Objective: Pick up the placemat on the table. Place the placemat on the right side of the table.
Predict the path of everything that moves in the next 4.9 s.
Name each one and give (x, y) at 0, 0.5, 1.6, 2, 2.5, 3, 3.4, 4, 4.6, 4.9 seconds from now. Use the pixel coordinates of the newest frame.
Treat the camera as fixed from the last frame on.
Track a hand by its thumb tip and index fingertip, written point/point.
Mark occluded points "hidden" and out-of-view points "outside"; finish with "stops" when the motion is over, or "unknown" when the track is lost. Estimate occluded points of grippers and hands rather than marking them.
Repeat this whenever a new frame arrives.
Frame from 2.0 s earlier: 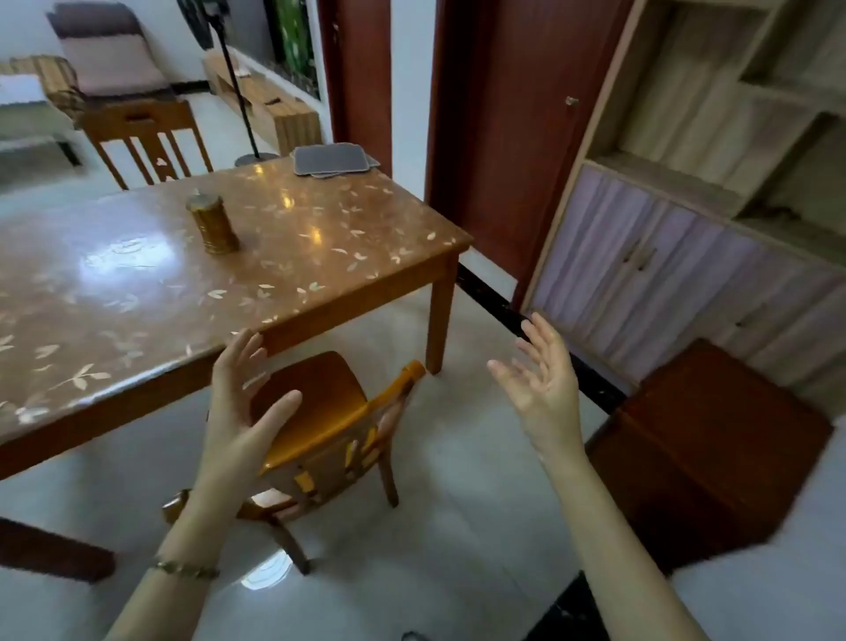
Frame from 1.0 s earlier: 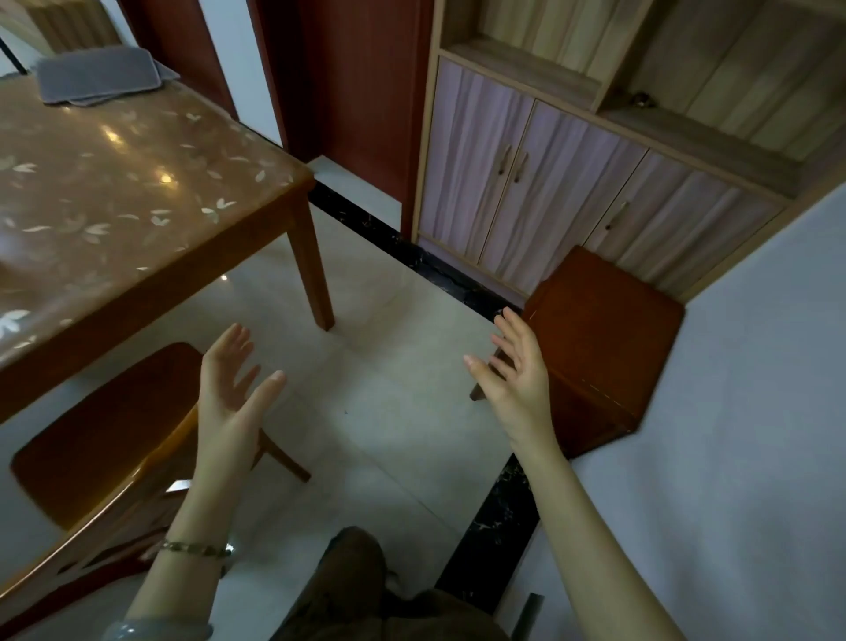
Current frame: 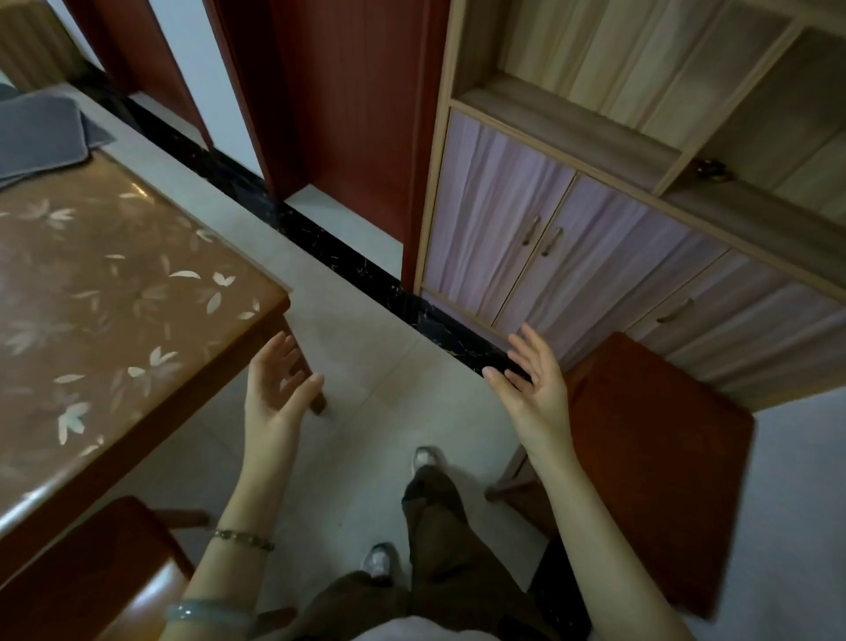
left hand: (319, 375)/(288, 333) (338, 207)/(304, 184) (174, 59)/(134, 49) (123, 32)/(83, 23) (64, 17)/(27, 29) outside outside (14, 143)/(3, 174) (21, 152)/(11, 185) (22, 153)/(10, 181)
right hand: (484, 374)/(519, 327) (462, 184)/(477, 150) (252, 29)/(249, 6) outside outside outside outside outside (7, 101)/(4, 113) (11, 97)/(13, 108)

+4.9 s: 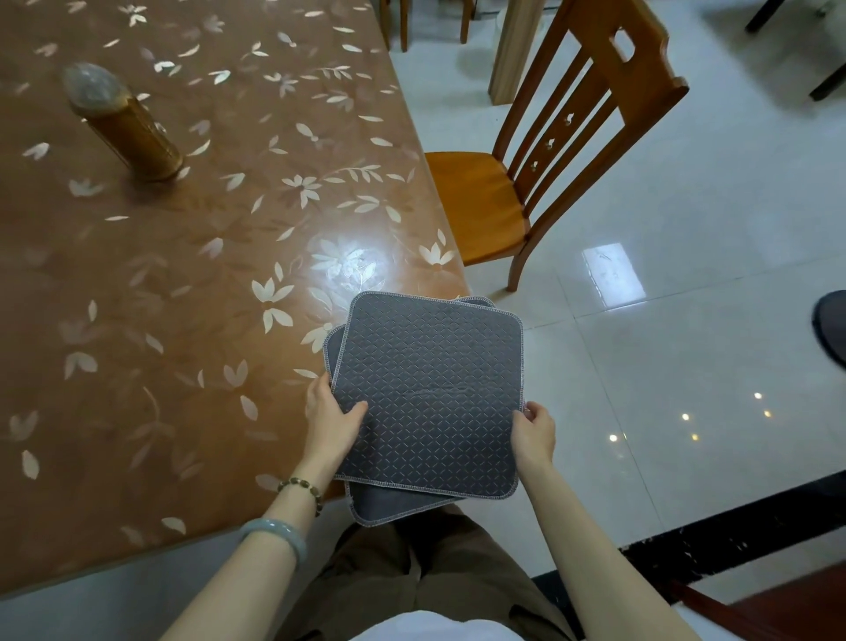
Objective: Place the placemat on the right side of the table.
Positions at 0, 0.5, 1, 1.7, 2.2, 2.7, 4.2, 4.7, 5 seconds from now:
gray patterned square placemat: (430, 393) (425, 391) (462, 343) (662, 344) (642, 262) (554, 173) (346, 71) (325, 103) (336, 109)
left hand: (362, 401)/(333, 373) (333, 386)/(337, 382) (348, 342)/(352, 333) (546, 357)/(553, 347) (541, 294)/(542, 282) (478, 224)/(476, 213) (323, 145)/(316, 129) (337, 175)/(329, 181) (359, 171)/(352, 178)
right hand: (517, 416)/(516, 408) (514, 399)/(513, 388) (578, 377)/(577, 362) (776, 368)/(768, 351) (740, 265)/(729, 254) (633, 153)/(622, 147) (383, 33)/(370, 29) (331, 57)/(319, 57) (324, 70)/(313, 75)

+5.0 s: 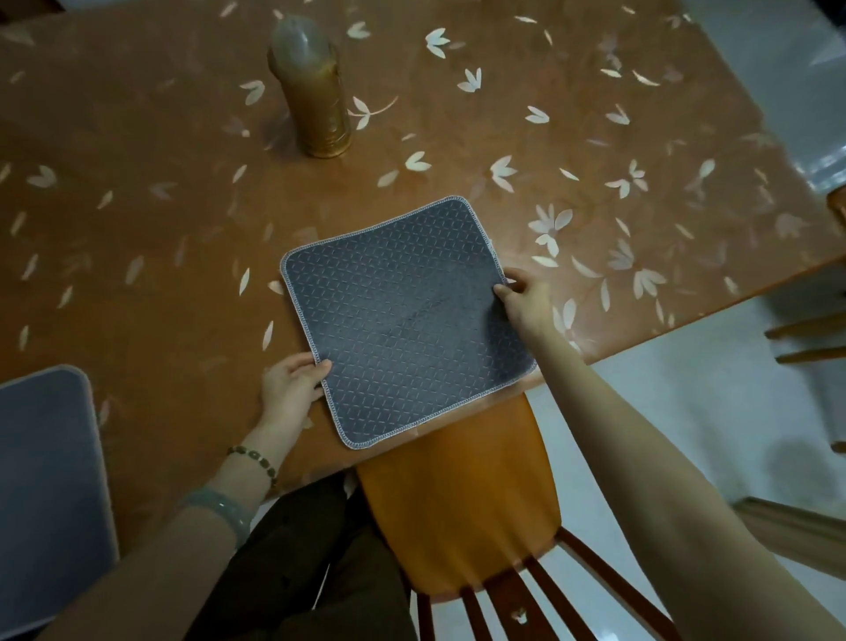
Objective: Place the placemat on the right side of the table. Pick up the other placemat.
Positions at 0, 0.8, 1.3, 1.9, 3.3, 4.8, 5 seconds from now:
gray square placemat: (42, 500) (42, 500) (42, 500) (42, 500) (42, 500) (28, 492) (53, 482)
left hand: (328, 365)/(324, 357) (346, 367)/(328, 360) (373, 277)/(353, 241) (360, 283)/(326, 251) (427, 409)/(419, 364) outside outside
right hand: (499, 287)/(491, 273) (508, 295)/(504, 286) (383, 254)/(377, 221) (432, 241)/(441, 210) (434, 391)/(442, 351) outside/(6, 474) (28, 504)/(69, 440)

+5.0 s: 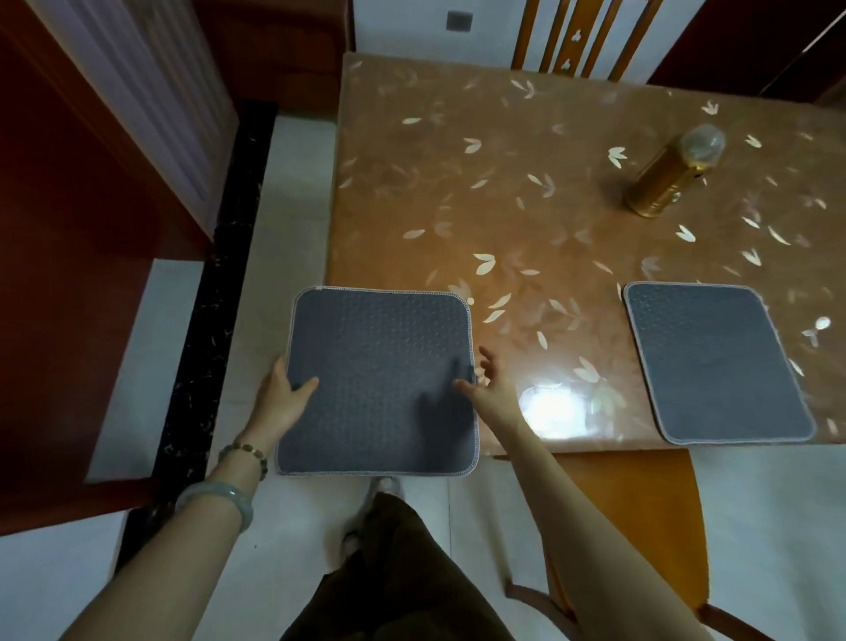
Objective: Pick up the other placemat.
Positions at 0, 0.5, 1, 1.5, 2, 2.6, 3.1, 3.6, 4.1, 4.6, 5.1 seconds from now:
gray square placemat: (379, 378) (379, 385) (328, 355) (217, 312) (193, 247) (221, 125) (253, 51) (305, 15) outside outside outside
left hand: (318, 374)/(301, 353) (300, 375)/(287, 376) (217, 353)/(211, 351) (47, 303)/(39, 300) (7, 202)/(5, 195) (79, 52)/(77, 51) outside outside outside outside outside
right hand: (455, 380)/(477, 347) (460, 372)/(464, 367) (412, 333)/(418, 329) (266, 286)/(274, 285) (218, 210)/(226, 208) (252, 62)/(263, 68) outside outside outside outside outside

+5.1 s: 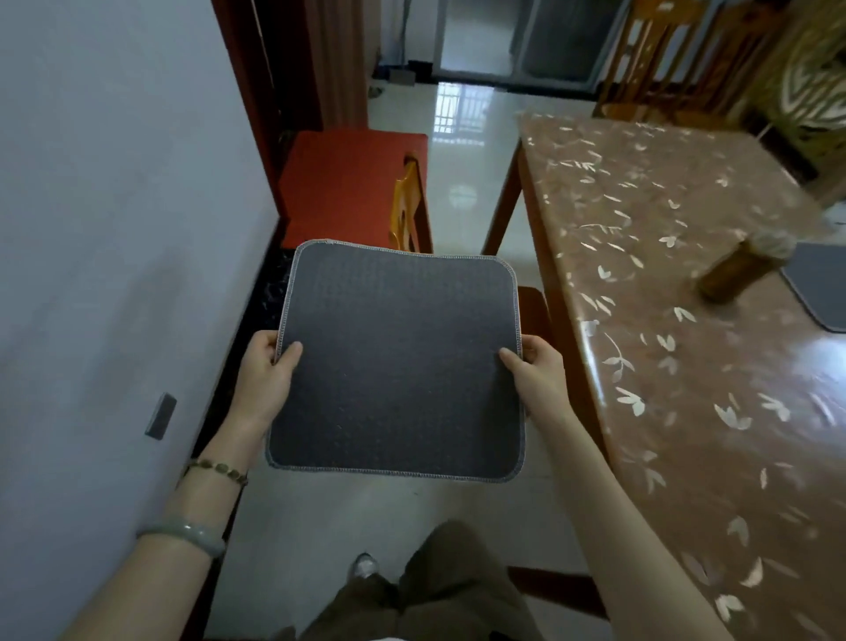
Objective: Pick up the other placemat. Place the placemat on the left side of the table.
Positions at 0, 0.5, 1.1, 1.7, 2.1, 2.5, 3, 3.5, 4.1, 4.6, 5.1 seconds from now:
gray square placemat: (398, 359) (551, 285) (646, 247) (652, 228) (635, 243) (629, 259) (622, 269) (620, 269) (625, 263) stops
left hand: (297, 342)/(294, 338) (468, 246)/(466, 241) (571, 210)/(569, 209) (602, 199)/(601, 197) (608, 208)/(613, 210) (609, 229)/(618, 228) (597, 238)/(603, 236) (598, 235)/(600, 233) (644, 263)/(663, 257) (648, 254)/(659, 241) (637, 253)/(641, 237)
right hand: (501, 345)/(504, 335) (649, 310)/(651, 305) (722, 284)/(726, 278) (710, 279)/(715, 274) (673, 298)/(675, 305) (658, 313)/(661, 322) (647, 320)/(651, 330) (642, 322)/(647, 335) (652, 272)/(673, 272) (665, 282)/(692, 286) (667, 301)/(696, 310)

